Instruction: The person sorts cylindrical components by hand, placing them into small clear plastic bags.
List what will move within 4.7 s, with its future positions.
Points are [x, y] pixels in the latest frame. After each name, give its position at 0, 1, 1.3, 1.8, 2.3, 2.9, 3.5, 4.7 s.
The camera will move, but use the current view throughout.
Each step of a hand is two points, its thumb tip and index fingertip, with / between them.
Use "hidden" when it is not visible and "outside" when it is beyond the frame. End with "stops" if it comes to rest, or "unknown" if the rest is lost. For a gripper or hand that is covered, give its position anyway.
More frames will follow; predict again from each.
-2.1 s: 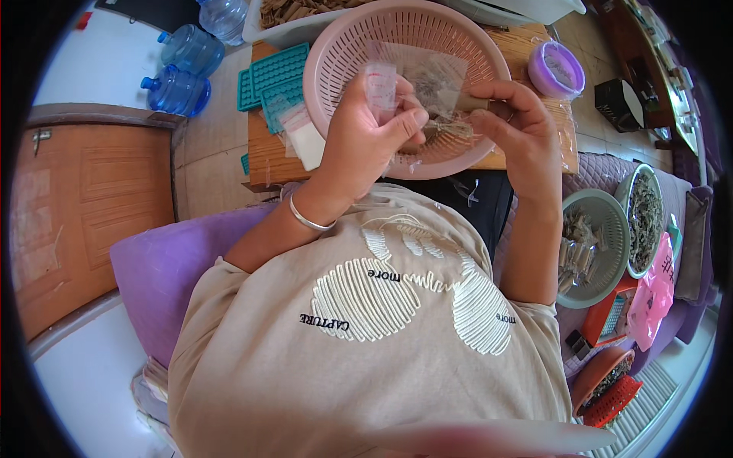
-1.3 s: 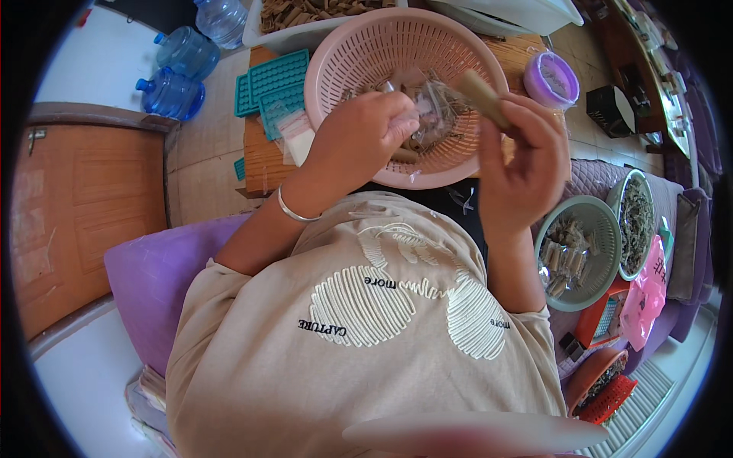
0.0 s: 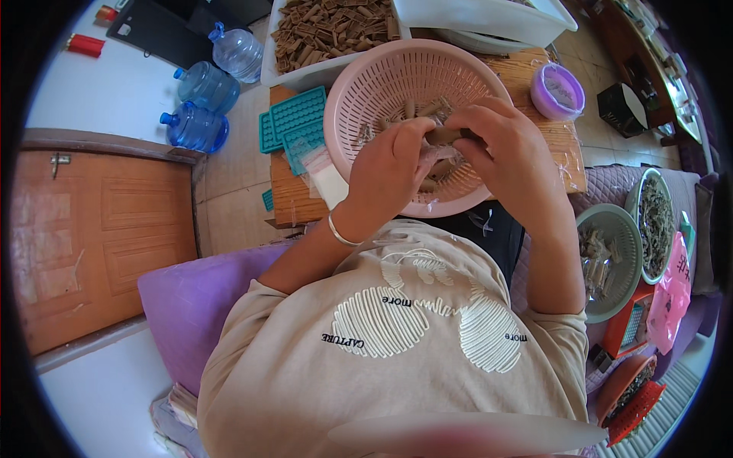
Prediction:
bunch of small clear plastic bags: [428, 158] [417, 135] [415, 137] [418, 152] [423, 156] [414, 157] [427, 169] [397, 152]
small clear plastic bag: [438, 157] [446, 165] [442, 165] [447, 175] [449, 180] [443, 183] stops
brown cylindrical tube: [447, 135] [451, 167] [449, 169] [452, 179] [454, 185] [453, 190] [449, 198] [438, 189]
left hand: [434, 159]/[428, 127] [439, 167]/[433, 132] [440, 169]/[435, 134] [445, 183]/[438, 134] [447, 188]/[439, 127] [441, 186]/[450, 135] [445, 198]/[435, 120] [428, 165]/[425, 158]
right hand: [467, 144]/[460, 124] [467, 152]/[451, 142] [470, 156]/[451, 145] [466, 116]/[471, 110] [469, 159]/[462, 146] [474, 153]/[474, 145] [460, 160]/[461, 156] [462, 170]/[469, 164]

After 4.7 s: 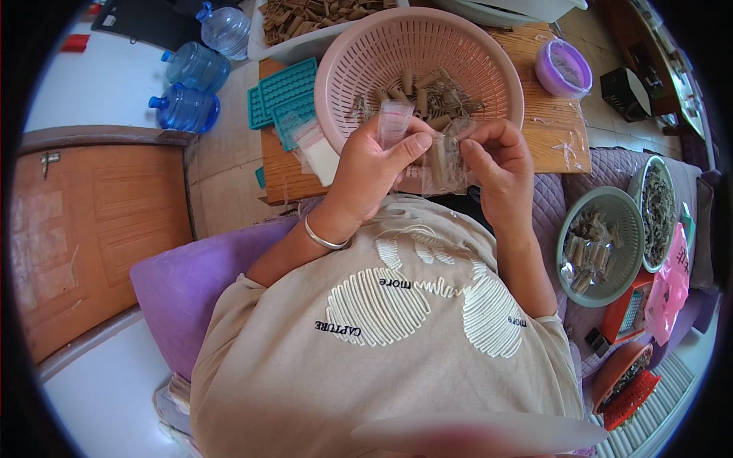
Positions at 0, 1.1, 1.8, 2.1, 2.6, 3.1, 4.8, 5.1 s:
bunch of small clear plastic bags: [394, 124] [426, 176] [414, 118] [407, 125] [390, 113] [397, 121] [326, 139] [297, 139]
small clear plastic bag: [444, 164] [481, 189] hidden hidden hidden hidden hidden hidden
brown cylindrical tube: [439, 164] [475, 195] hidden hidden hidden hidden hidden hidden
small clear plastic bag: hidden hidden hidden hidden [424, 119] [440, 122] [379, 108] [331, 96]
left hand: [428, 138]/[425, 130] [457, 177]/[453, 176] [442, 128]/[456, 117] [407, 112]/[425, 102] [361, 90]/[379, 78] [434, 118]/[431, 118] [369, 144]/[374, 131] [321, 119]/[327, 114]
right hand: [464, 144]/[472, 138] [512, 168]/[513, 161] [435, 162]/[448, 139] [422, 148]/[428, 133] [442, 130]/[443, 128] [456, 137]/[465, 130] [460, 81]/[456, 61] [452, 89]/[451, 76]

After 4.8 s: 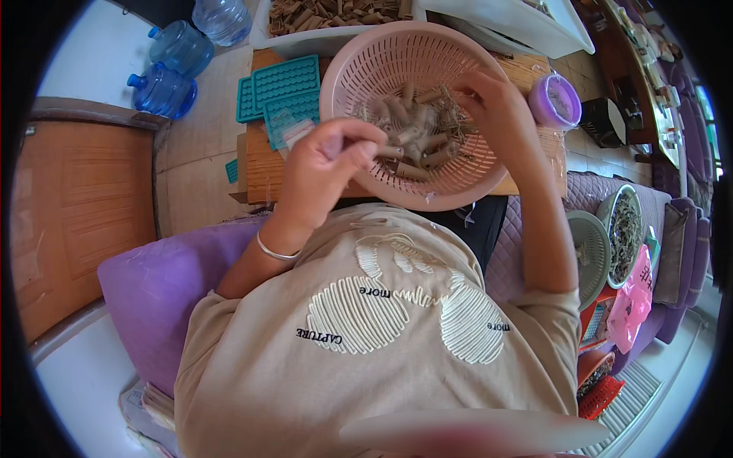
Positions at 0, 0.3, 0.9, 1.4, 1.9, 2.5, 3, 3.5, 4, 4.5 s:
bunch of small clear plastic bags: [332, 145] [303, 142] [401, 165] [418, 154] [389, 105] [418, 123] [445, 135] [440, 134] [442, 144] [436, 134]
small clear plastic bag: [392, 121] [347, 102] [402, 82] [421, 61] [408, 60] [425, 78] [445, 110] [451, 128] [460, 143] [462, 142]
brown cylindrical tube: hidden hidden hidden [426, 105] [441, 122] [445, 154] [477, 105] [468, 124] [472, 125] [464, 136]
thin metal hardware pieces: hidden hidden [472, 85] [492, 123] [467, 152] [457, 149] [474, 92] [460, 113] [472, 117] [467, 118]
left hand: [378, 156]/[383, 143] [334, 125]/[338, 120] [404, 88]/[407, 91] [411, 75]/[426, 90] [432, 99]/[405, 82] [445, 123]/[427, 102] [440, 139]/[437, 131] [442, 132]/[441, 103] [461, 161]/[457, 107] [465, 161]/[452, 114]
right hand: [466, 103]/[465, 83] [450, 107]/[450, 94] [499, 96]/[499, 85] [516, 130]/[518, 115] [497, 150]/[501, 141] [456, 154]/[463, 141] [485, 125]/[496, 120] [477, 142]/[485, 131] [479, 133]/[488, 112] [482, 138]/[483, 117]

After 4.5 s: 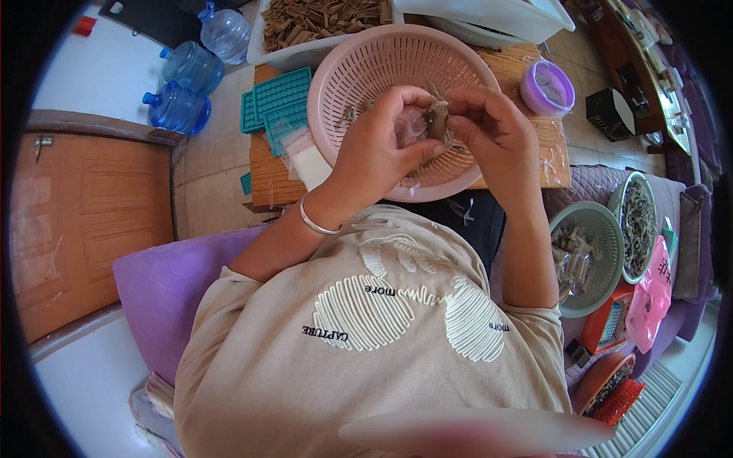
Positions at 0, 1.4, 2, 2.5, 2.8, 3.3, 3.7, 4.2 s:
bunch of small clear plastic bags: [411, 126] [410, 129] [421, 153] [421, 159] [396, 144] [401, 142] [386, 137] [383, 134]
small clear plastic bag: [436, 131] [432, 157] [439, 175] [435, 181] [434, 176] [440, 171] [431, 163] [437, 165]
brown cylindrical tube: [438, 124] [437, 161] [432, 187] [432, 188] [439, 179] [447, 177] [436, 170] [440, 170]
thin metal hardware pieces: [439, 106] hidden hidden hidden hidden hidden hidden [424, 172]
left hand: [443, 148]/[426, 105] [432, 148]/[422, 106] [434, 167]/[430, 123] [430, 168]/[432, 123] [437, 161]/[428, 118] [443, 154]/[429, 117] [428, 146]/[416, 111] [431, 142]/[416, 104]
right hand: [456, 124]/[453, 102] [465, 126]/[456, 114] [469, 124]/[471, 114] [455, 148]/[455, 138] [524, 138]/[529, 135] [468, 166]/[470, 164] [491, 284]/[506, 267] [466, 165]/[478, 154]

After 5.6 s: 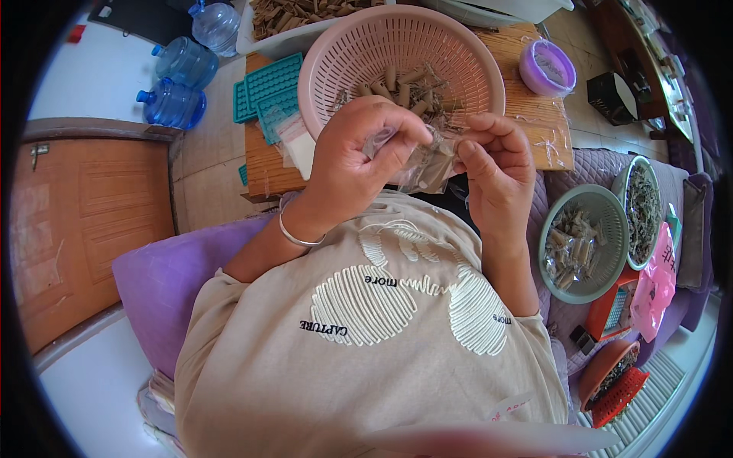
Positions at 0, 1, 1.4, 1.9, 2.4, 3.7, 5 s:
bunch of small clear plastic bags: [377, 143] [390, 128] [396, 123] [383, 132] [372, 119] [388, 177] [359, 87]
small clear plastic bag: [426, 164] [567, 210] hidden hidden hidden hidden hidden
small clear plastic bag: hidden hidden hidden [407, 131] [415, 114] [418, 172] [403, 58]
left hand: [409, 137]/[416, 130] [410, 120]/[422, 111] [411, 116]/[425, 99] [375, 98]/[400, 81] [392, 109]/[394, 105] [402, 184]/[412, 169] [379, 72]/[390, 77]
right hand: [469, 146]/[476, 124] [570, 205]/[582, 195] [420, 162]/[435, 141] [409, 131]/[407, 135] [430, 128]/[434, 137] [431, 177]/[446, 120] [442, 137]/[435, 125]

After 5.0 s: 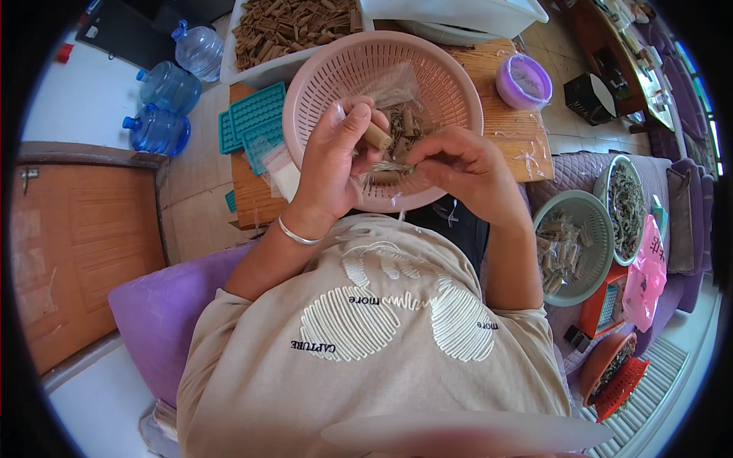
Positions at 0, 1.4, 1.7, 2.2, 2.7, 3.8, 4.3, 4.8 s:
bunch of small clear plastic bags: [342, 120] [371, 148] [373, 152] hidden hidden [394, 157] stops
small clear plastic bag: [384, 89] [407, 108] [404, 112] [399, 127] [398, 138] [416, 167] [413, 171] [410, 174]
brown cylindrical tube: [376, 135] [405, 163] [407, 163] [446, 141] [408, 144] [418, 154] [420, 176] [411, 183]
thin metal hardware pieces: [395, 167] [422, 160] [413, 153] [451, 126] [403, 128] [417, 147] hidden hidden
left hand: [361, 105]/[371, 108] [394, 137]/[389, 124] [394, 139]/[389, 126] [394, 144]/[386, 134] [399, 159]/[390, 145] [417, 177]/[407, 131] [423, 177]/[410, 131] [415, 172]/[398, 113]
right hand: [424, 165]/[417, 154] [410, 176]/[422, 145] [418, 167]/[420, 152] [453, 157]/[462, 142] [426, 158]/[424, 142] [431, 159]/[429, 146] [439, 156]/[422, 144] [432, 153]/[426, 139]

